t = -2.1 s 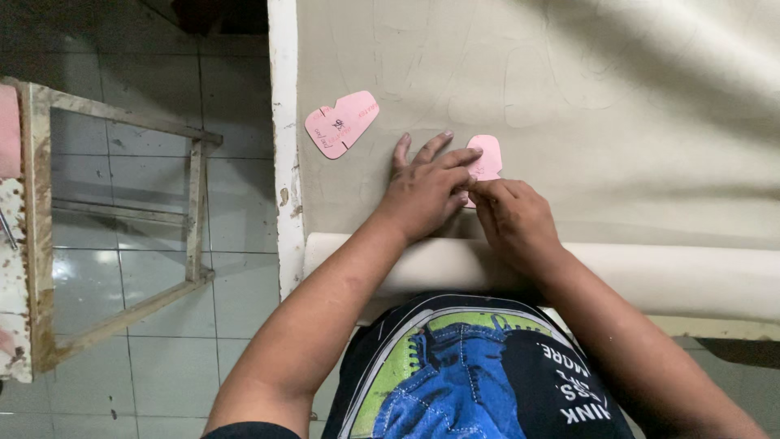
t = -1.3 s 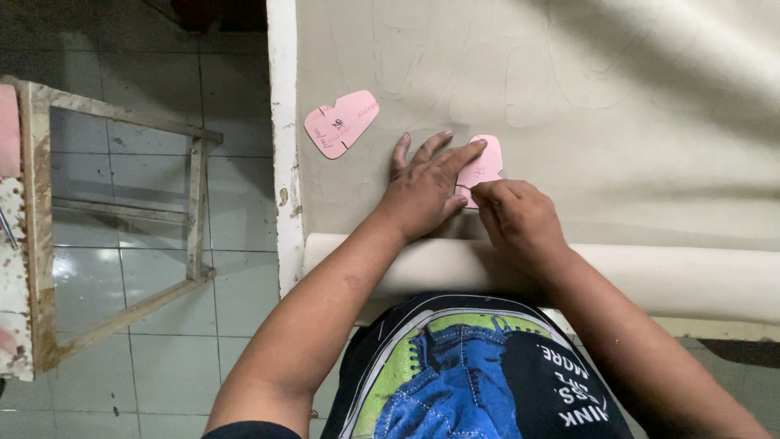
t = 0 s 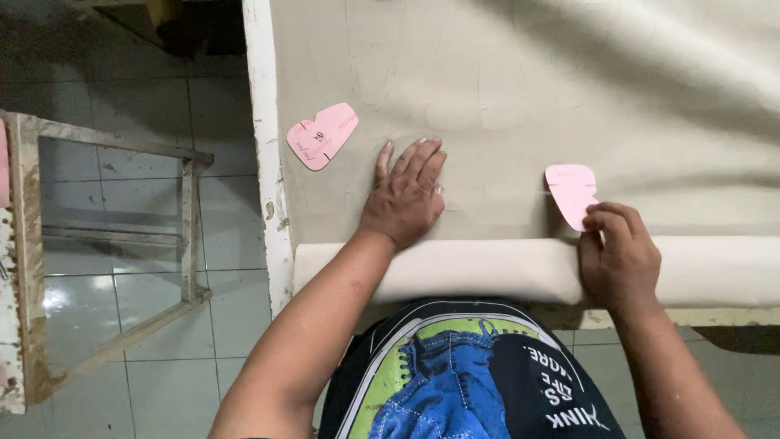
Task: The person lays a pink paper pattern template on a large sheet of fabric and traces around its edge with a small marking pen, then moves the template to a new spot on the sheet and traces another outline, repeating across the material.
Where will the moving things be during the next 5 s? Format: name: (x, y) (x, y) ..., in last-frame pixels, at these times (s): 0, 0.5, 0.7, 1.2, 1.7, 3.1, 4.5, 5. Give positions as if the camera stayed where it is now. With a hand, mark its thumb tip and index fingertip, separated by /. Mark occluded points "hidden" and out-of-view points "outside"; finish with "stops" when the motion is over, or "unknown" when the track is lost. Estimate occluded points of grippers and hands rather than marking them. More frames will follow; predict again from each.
pink paper pattern template: (572, 195) (574, 197) (565, 196) (559, 197) (535, 181) (496, 169) stops
small thin marking pen: hidden hidden hidden hidden (575, 183) (531, 167) hidden hidden
left hand: (437, 193)/(440, 155) (427, 189)/(433, 150) (428, 190)/(427, 148) (421, 191)/(419, 148) (429, 193)/(429, 154) (480, 198)/(472, 154) (478, 200)/(471, 153) (479, 202)/(491, 178)
right hand: (593, 221)/(596, 217) (587, 227)/(592, 219) (566, 227)/(578, 218) (551, 234)/(560, 224) (549, 193)/(560, 175) (507, 175)/(522, 167) (513, 195)/(523, 142) (517, 190)/(521, 145)

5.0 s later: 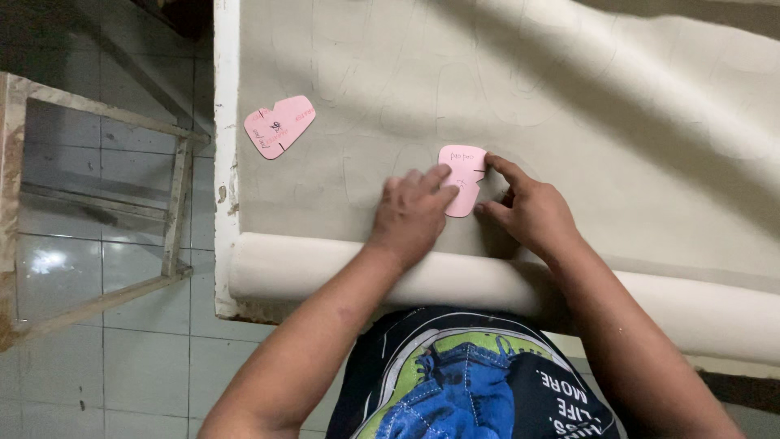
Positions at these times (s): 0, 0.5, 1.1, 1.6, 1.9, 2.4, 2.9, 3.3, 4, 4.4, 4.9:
small thin marking pen: hidden (457, 176) hidden hidden hidden (456, 148) (485, 146) (497, 149) (496, 172) (484, 182) (500, 176)
left hand: (443, 211)/(458, 190) (472, 245)/(465, 212) (469, 243)/(466, 214) (470, 235)/(465, 198) (470, 233)/(466, 199) (469, 231)/(465, 200) (470, 217)/(471, 189) (460, 204)/(466, 200) (447, 202)/(461, 201) (456, 204)/(459, 204) (451, 200)/(459, 201)
right hand: (482, 204)/(491, 160) (451, 190)/(446, 185) (455, 187)/(451, 182) (465, 169)/(464, 166) (461, 166)/(463, 163) (453, 151)/(455, 150) (487, 146)/(488, 144) (504, 153)/(501, 146) (501, 180)/(502, 175) (486, 185)/(484, 180) (505, 182)/(504, 175)

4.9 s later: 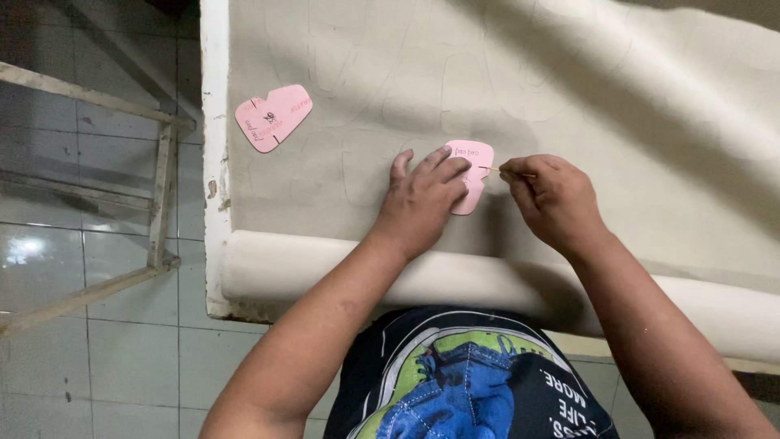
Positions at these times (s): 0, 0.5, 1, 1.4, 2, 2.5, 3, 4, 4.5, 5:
pink paper pattern template: (469, 174) (470, 175) (468, 174) (468, 173) (467, 174) (468, 176) (470, 171) (485, 168) (522, 177) (509, 176)
small thin marking pen: (503, 172) (509, 175) (495, 182) (491, 187) (492, 193) (465, 218) (448, 205) (542, 150) (568, 189) (556, 189)
left hand: (452, 195)/(460, 196) (452, 197)/(464, 185) (456, 197)/(466, 185) (453, 199)/(464, 187) (454, 198)/(460, 189) (449, 192)/(463, 186) (457, 213)/(462, 186) (454, 215)/(439, 145) (471, 211)/(473, 170) (466, 204)/(472, 166)
right hand: (508, 178)/(507, 170) (509, 180)/(511, 175) (499, 191)/(501, 186) (497, 196)/(499, 193) (497, 205)/(495, 198) (474, 231)/(470, 223) (463, 217)/(457, 208) (518, 154)/(515, 148) (537, 191)/(544, 187) (527, 186)/(531, 185)

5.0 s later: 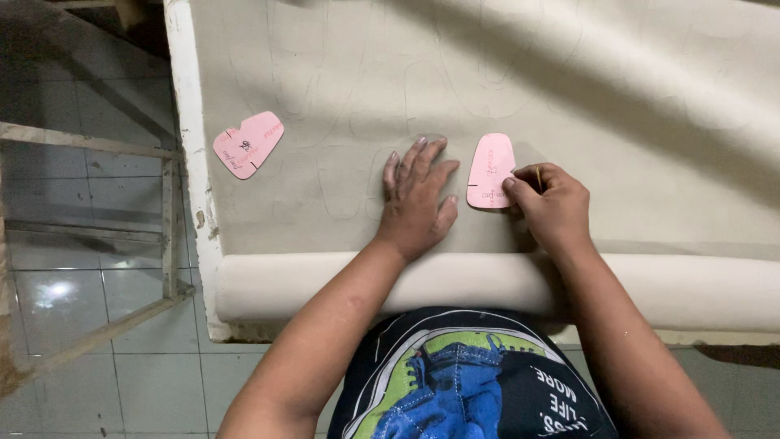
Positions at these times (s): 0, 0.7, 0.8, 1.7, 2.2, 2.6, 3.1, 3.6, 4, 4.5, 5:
pink paper pattern template: (491, 172) (490, 168) (491, 168) (489, 168) (490, 166) (489, 165) (487, 165) (490, 165) (490, 164) (486, 155) (487, 158)
small thin marking pen: (539, 179) (537, 177) (536, 177) (534, 178) (534, 177) (536, 176) (533, 175) (528, 172) (551, 132) (473, 182) (481, 180)
left hand: (452, 204)/(453, 167) (453, 204)/(466, 179) (452, 205)/(466, 179) (449, 204)/(461, 182) (447, 202)/(463, 183) (446, 204)/(464, 182) (444, 204)/(464, 186) (470, 202)/(482, 183) (490, 226)/(486, 172) (485, 247)/(483, 232) (491, 236)/(487, 199)
right hand: (510, 180)/(514, 179) (509, 176)/(513, 176) (509, 176)/(513, 176) (509, 176)/(512, 178) (509, 174)/(512, 173) (509, 174)/(512, 175) (507, 175)/(510, 176) (502, 176)/(515, 174) (532, 137)/(528, 133) (474, 189)/(470, 183) (487, 185)/(486, 178)

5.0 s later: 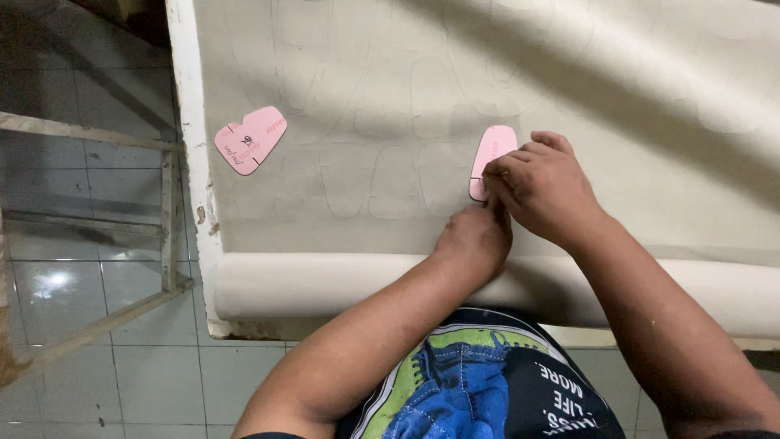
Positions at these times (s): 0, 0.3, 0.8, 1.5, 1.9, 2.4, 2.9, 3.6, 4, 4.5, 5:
small thin marking pen: (485, 179) (483, 164) (500, 122) (525, 134) (529, 160) (513, 169) (528, 180) (514, 181) (530, 183) (525, 200) (485, 208)
left hand: (494, 235)/(491, 198) (493, 220)/(491, 191) (490, 220)/(487, 192) (482, 198)/(496, 177) (481, 197)/(494, 181) (472, 197)/(485, 180) (471, 197)/(491, 182) (472, 197)/(481, 189) (465, 192)/(483, 189) (471, 194)/(484, 191) (471, 188)/(475, 184)
right hand: (492, 184)/(490, 177) (485, 167)/(481, 161) (495, 129)/(495, 127) (525, 139)/(524, 132) (528, 163)/(528, 157) (507, 178)/(510, 170) (528, 186)/(528, 177) (513, 187)/(515, 181) (526, 188)/(528, 183) (525, 202)/(530, 198) (492, 219)/(490, 208)

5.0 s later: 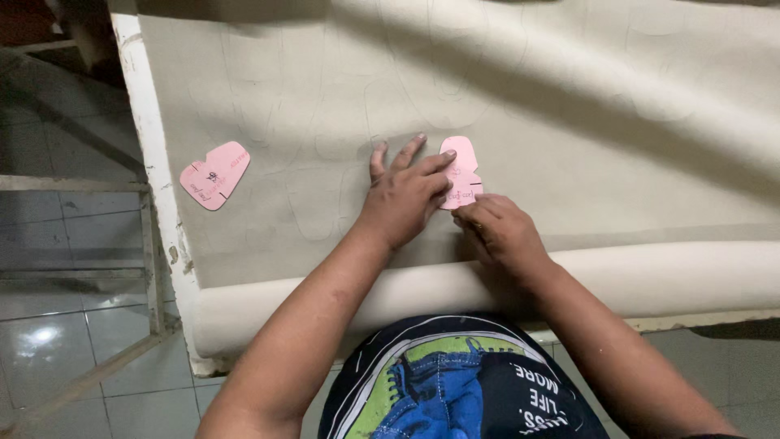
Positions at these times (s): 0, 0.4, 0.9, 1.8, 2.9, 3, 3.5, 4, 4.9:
pink paper pattern template: (459, 173) (459, 171) (461, 168) (459, 175) (505, 168) (505, 164) stops
small thin marking pen: (456, 215) (454, 208) (455, 188) (498, 162) (546, 184) (545, 181) stops
left hand: (441, 197)/(445, 192) (424, 217)/(441, 194) (449, 205)/(447, 184) (445, 212)/(448, 144) (476, 197)/(478, 162) (467, 192)/(476, 165) (442, 186)/(453, 161) (445, 188)/(457, 158) (452, 192)/(474, 157)
right hand: (464, 224)/(460, 214) (456, 217)/(456, 209) (459, 196)/(461, 188) (506, 160)/(495, 148) (522, 190)/(531, 182) (519, 185)/(527, 181) (511, 186)/(522, 186) stops

